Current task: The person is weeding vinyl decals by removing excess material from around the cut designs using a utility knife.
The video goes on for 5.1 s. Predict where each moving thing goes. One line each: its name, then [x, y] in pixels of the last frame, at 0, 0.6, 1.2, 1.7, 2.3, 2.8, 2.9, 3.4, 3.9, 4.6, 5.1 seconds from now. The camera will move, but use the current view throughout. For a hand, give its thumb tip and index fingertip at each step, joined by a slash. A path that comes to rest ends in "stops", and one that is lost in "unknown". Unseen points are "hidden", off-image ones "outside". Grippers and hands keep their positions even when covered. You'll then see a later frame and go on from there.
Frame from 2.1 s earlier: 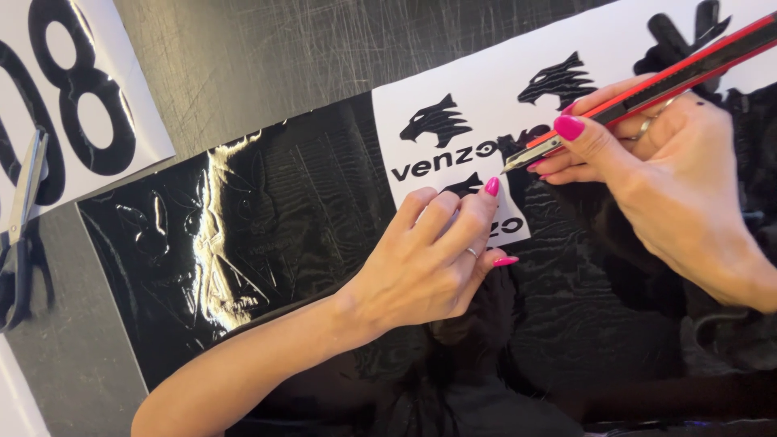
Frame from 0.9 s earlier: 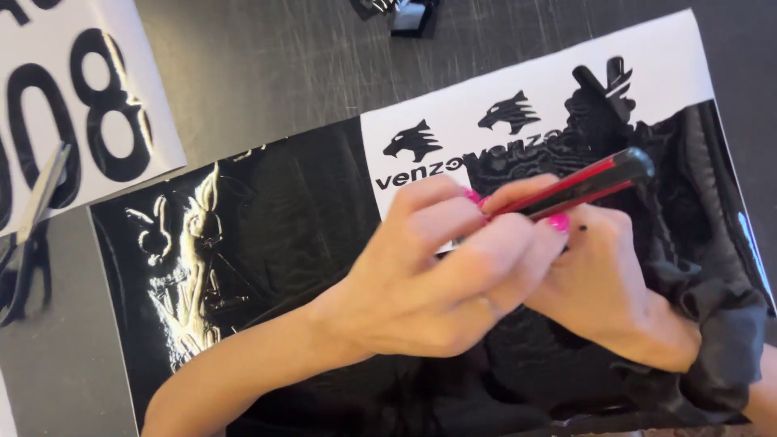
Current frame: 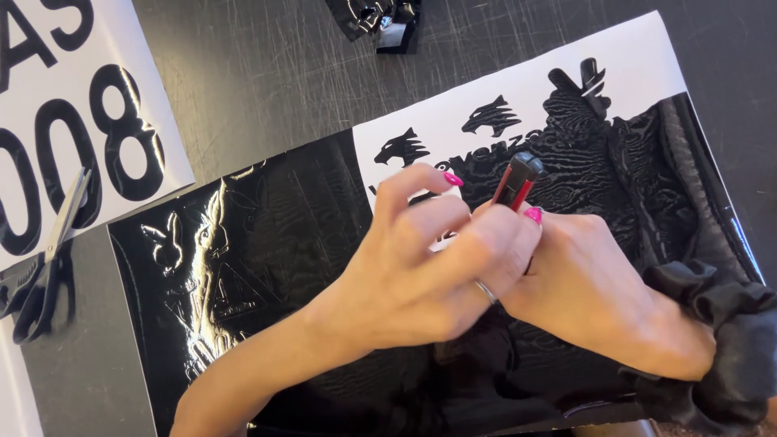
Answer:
red utility knife: [515, 187] [593, 148] [576, 147] [614, 140] [520, 168] [523, 171] [527, 171] [525, 176] [534, 166] [490, 151] [492, 148]
left hand: [506, 234]/[520, 227] [464, 206]/[484, 197] [457, 204]/[480, 191] [380, 205]/[382, 186] [427, 286]/[423, 261] [442, 256]/[418, 226] [443, 257]/[418, 227] [439, 257]/[420, 230] [448, 260]/[426, 230] [448, 260]/[426, 227] [450, 254]/[432, 227]
right hand: [499, 254]/[494, 243] [632, 125]/[601, 113] [607, 129]/[586, 147] [642, 136]/[606, 128] [510, 173]/[515, 143] [512, 171]/[510, 165] [512, 171]/[503, 177] [507, 174]/[498, 194] [516, 168]/[506, 184] [479, 165]/[483, 146] [478, 162]/[482, 144]

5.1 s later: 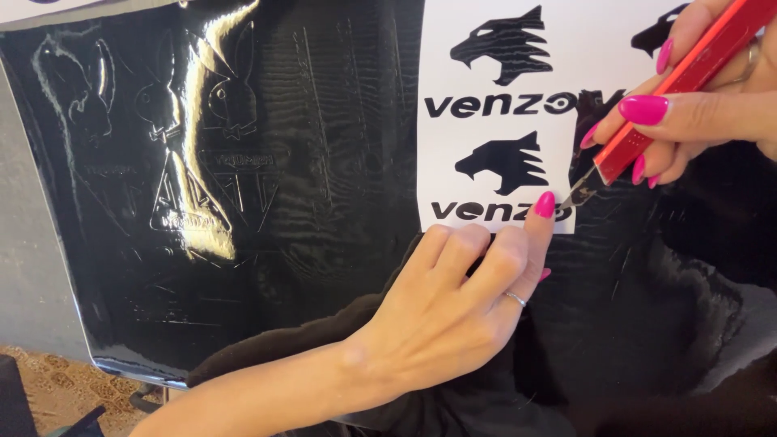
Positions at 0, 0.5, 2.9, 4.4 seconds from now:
red utility knife: [680, 85] [680, 90] outside [611, 266]
left hand: [541, 247]/[544, 203] [545, 246]/[549, 203] [308, 352]/[176, 272] [454, 300]/[445, 245]
right hand: [638, 103]/[661, 71] [637, 99]/[652, 79] outside [539, 230]/[547, 238]

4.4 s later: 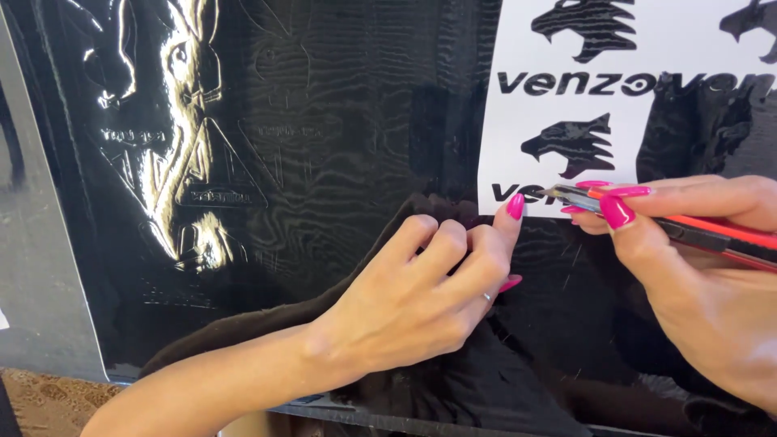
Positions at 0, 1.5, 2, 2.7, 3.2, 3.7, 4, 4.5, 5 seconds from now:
red utility knife: [692, 231] [773, 118] [717, 140] [703, 145] [715, 138] [707, 146] [705, 149] [704, 149] [704, 156]
left hand: [513, 268]/[511, 209] [517, 169]/[522, 176] [555, 217]/[536, 132] [571, 233]/[515, 161] [583, 234]/[551, 122] [579, 227]/[551, 121] [580, 224]/[552, 121] [585, 225]/[553, 122] [588, 228]/[550, 123]
right hand: [609, 195]/[617, 203] [707, 96]/[699, 95] [652, 109]/[651, 121] [651, 115]/[642, 123] [665, 104]/[645, 119] [654, 123]/[632, 131] [655, 121]/[635, 130] [651, 125]/[647, 134] [636, 131]/[634, 140]

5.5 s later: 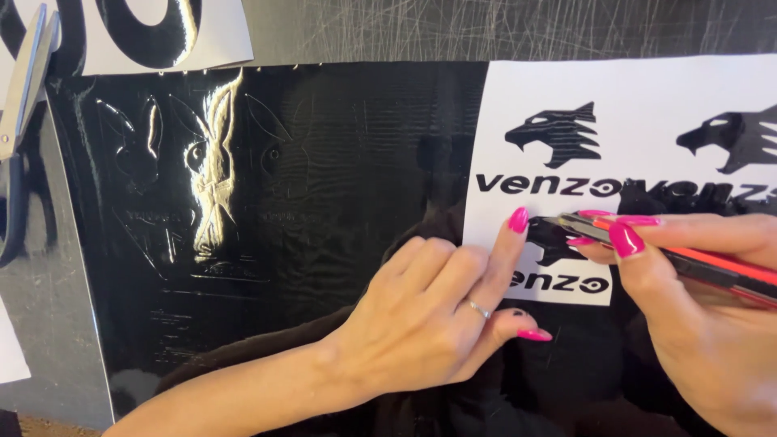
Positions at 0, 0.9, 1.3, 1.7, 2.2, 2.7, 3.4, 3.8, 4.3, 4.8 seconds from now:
red utility knife: [680, 259] outside outside outside outside outside outside outside outside outside
left hand: [535, 328]/[523, 222] [560, 334]/[560, 289] [556, 331]/[536, 251] [536, 303]/[548, 243] [564, 321]/[572, 323] outside/[619, 394] [678, 351]/[719, 285] [695, 322]/[713, 258] [696, 319]/[707, 255] [698, 319]/[713, 254]
right hand: [619, 220]/[606, 228] [723, 348]/[740, 347] [634, 250]/[644, 253] [619, 247]/[634, 247] [685, 282]/[688, 293] outside outside outside outside outside

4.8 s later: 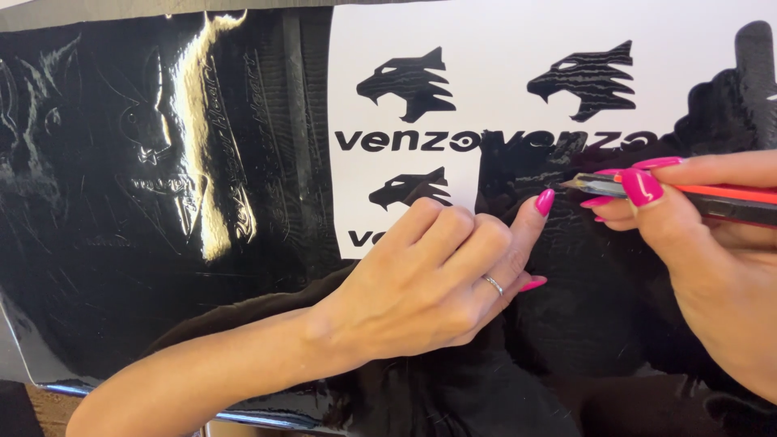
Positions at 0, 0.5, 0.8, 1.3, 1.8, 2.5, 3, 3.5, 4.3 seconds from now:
red utility knife: [702, 199] [696, 200] [712, 200] [744, 204] [750, 207] [691, 261] [663, 256] [673, 260] [698, 235]
left hand: [543, 268]/[545, 200] [540, 263]/[543, 199] [537, 258]/[544, 195] [516, 247]/[568, 169] [604, 277]/[600, 274] [515, 376]/[507, 267] [509, 356]/[511, 252] [510, 345]/[518, 246] [577, 273]/[570, 269]
right hand: [641, 167]/[651, 172] [633, 175]/[645, 174] [665, 175]/[665, 175] [645, 161]/[651, 175] [738, 196]/[715, 180] [611, 228]/[618, 230] [605, 227]/[614, 235] [604, 228]/[605, 237] [724, 241]/[708, 237]

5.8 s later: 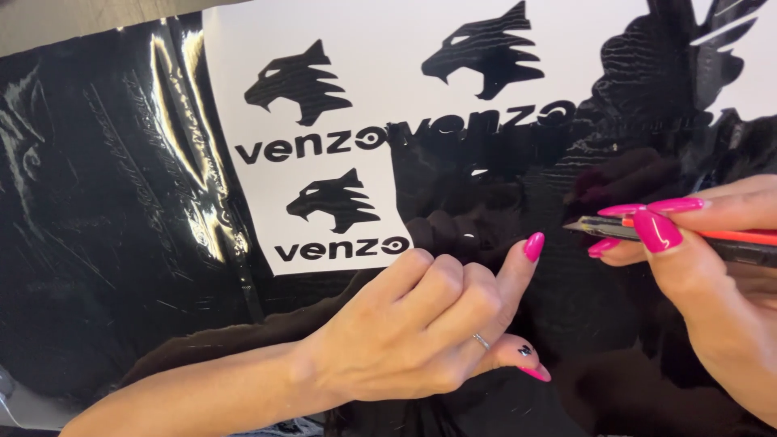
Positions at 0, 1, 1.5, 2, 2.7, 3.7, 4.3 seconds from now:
red utility knife: [704, 242] [722, 242] [741, 244] [732, 242] [729, 240] outside outside
left hand: [546, 368]/[529, 246] [553, 363]/[553, 247] [554, 351]/[553, 247] [553, 349]/[553, 247] [554, 351]/[551, 243] [571, 376]/[596, 248] [542, 324]/[609, 255]
right hand: [653, 211]/[635, 231] [670, 221]/[681, 214] [662, 215]/[653, 216] [666, 221]/[674, 212] [666, 211]/[661, 213] [667, 211]/[669, 211] [666, 214]/[693, 222]

